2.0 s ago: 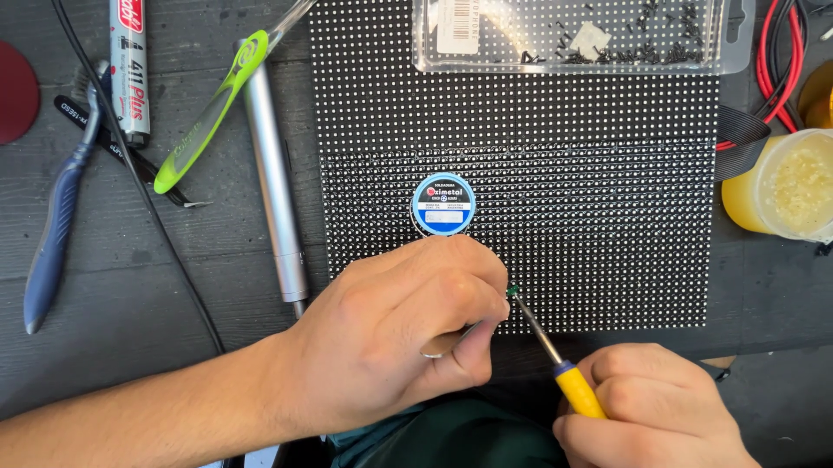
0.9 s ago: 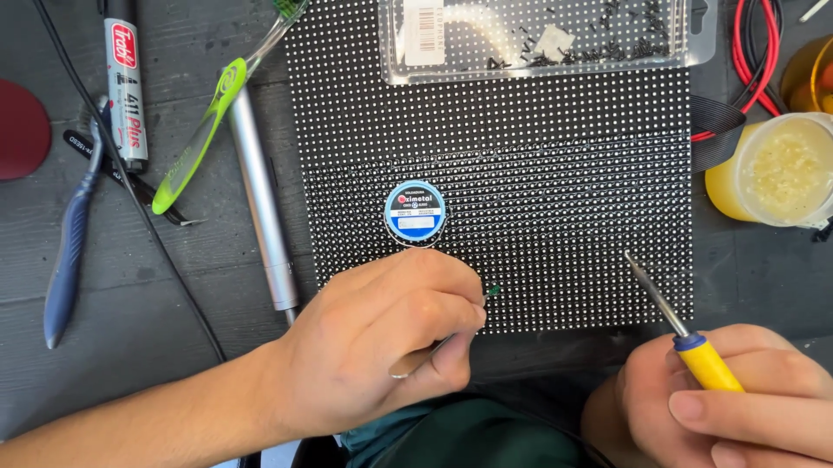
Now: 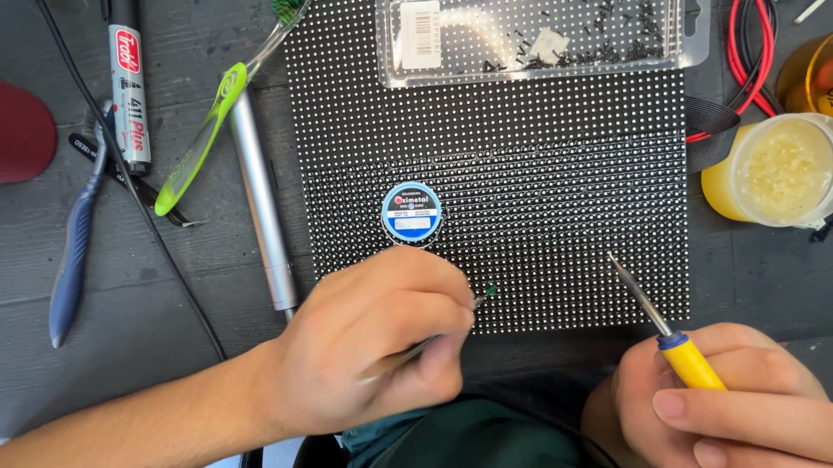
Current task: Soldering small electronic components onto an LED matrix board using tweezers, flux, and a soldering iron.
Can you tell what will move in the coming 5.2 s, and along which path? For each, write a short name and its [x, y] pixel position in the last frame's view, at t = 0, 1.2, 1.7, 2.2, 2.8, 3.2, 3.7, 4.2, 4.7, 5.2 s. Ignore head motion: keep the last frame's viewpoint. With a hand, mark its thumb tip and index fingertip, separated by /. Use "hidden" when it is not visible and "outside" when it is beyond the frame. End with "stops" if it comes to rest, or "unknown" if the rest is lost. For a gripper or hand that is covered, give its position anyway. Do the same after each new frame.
yellow and blue soldering iron: [694, 365] [684, 349] [687, 354] [688, 352] stops
straight silver tweezers: [419, 346] [420, 315] [424, 328] stops
left hand: [458, 327]/[459, 319] [463, 305]/[454, 306] [464, 308]/[461, 315] [462, 306]/[459, 313] [459, 303]/[456, 312] [459, 305]/[456, 313] [461, 301]/[458, 312] [459, 300]/[456, 315] [459, 301]/[457, 315] [461, 307]/[460, 319]
right hand: [712, 383]/[694, 406] [763, 347]/[773, 363] [712, 337]/[688, 392] [696, 326]/[686, 401] [708, 344]/[684, 400] [708, 328]/[689, 394] [709, 329]/[694, 387] [709, 327]/[696, 388] [700, 323]/[691, 391] [698, 321]/[689, 398]

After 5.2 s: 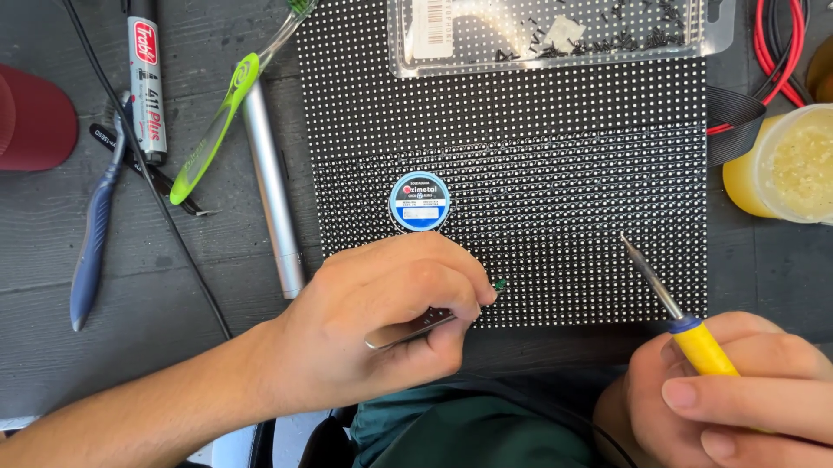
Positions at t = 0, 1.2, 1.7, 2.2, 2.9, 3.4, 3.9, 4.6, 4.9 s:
yellow and blue soldering iron: [704, 350] [699, 350] [783, 374] outside [702, 361] [649, 396] [600, 379] [577, 368] [581, 371]
straight silver tweezers: [428, 320] [406, 354] outside [273, 200] [357, 120] [384, 155] [396, 181] [399, 187] [396, 190]
left hand: [468, 302]/[465, 314] [449, 349]/[455, 362] outside [378, 265]/[368, 208] [346, 151]/[339, 103] [360, 160]/[363, 148] [360, 185]/[370, 179] [349, 189]/[363, 186] [349, 189]/[363, 187]
right hand: [715, 323]/[704, 402] [751, 375]/[737, 356] outside/[627, 424] outside/[772, 449] [677, 361]/[680, 415] [639, 413]/[664, 418] [583, 392]/[667, 416] [545, 377]/[596, 402] [549, 384]/[602, 403]

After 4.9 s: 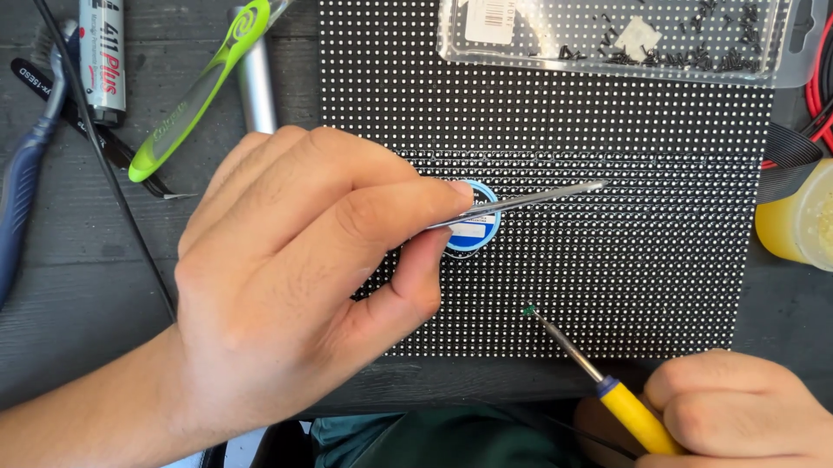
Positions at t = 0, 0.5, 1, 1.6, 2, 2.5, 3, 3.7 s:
yellow and blue soldering iron: [636, 416] [627, 412] [626, 416] [628, 413] [626, 414] [652, 420] [754, 445] outside
straight silver tweezers: [496, 207] [496, 209] [495, 209] [495, 210] [493, 211] [491, 205] [469, 154] [463, 231]
left hand: [432, 199]/[456, 198] [430, 202]/[454, 202] [431, 199]/[454, 206] [430, 202]/[455, 202] [427, 204]/[454, 205] [429, 196]/[455, 193] [423, 169]/[425, 190] unknown
right hand: [602, 429]/[658, 453] [602, 430]/[645, 457] [599, 432]/[667, 466] [590, 424]/[654, 456] [601, 433]/[641, 455] [634, 447]/[662, 459] outside outside

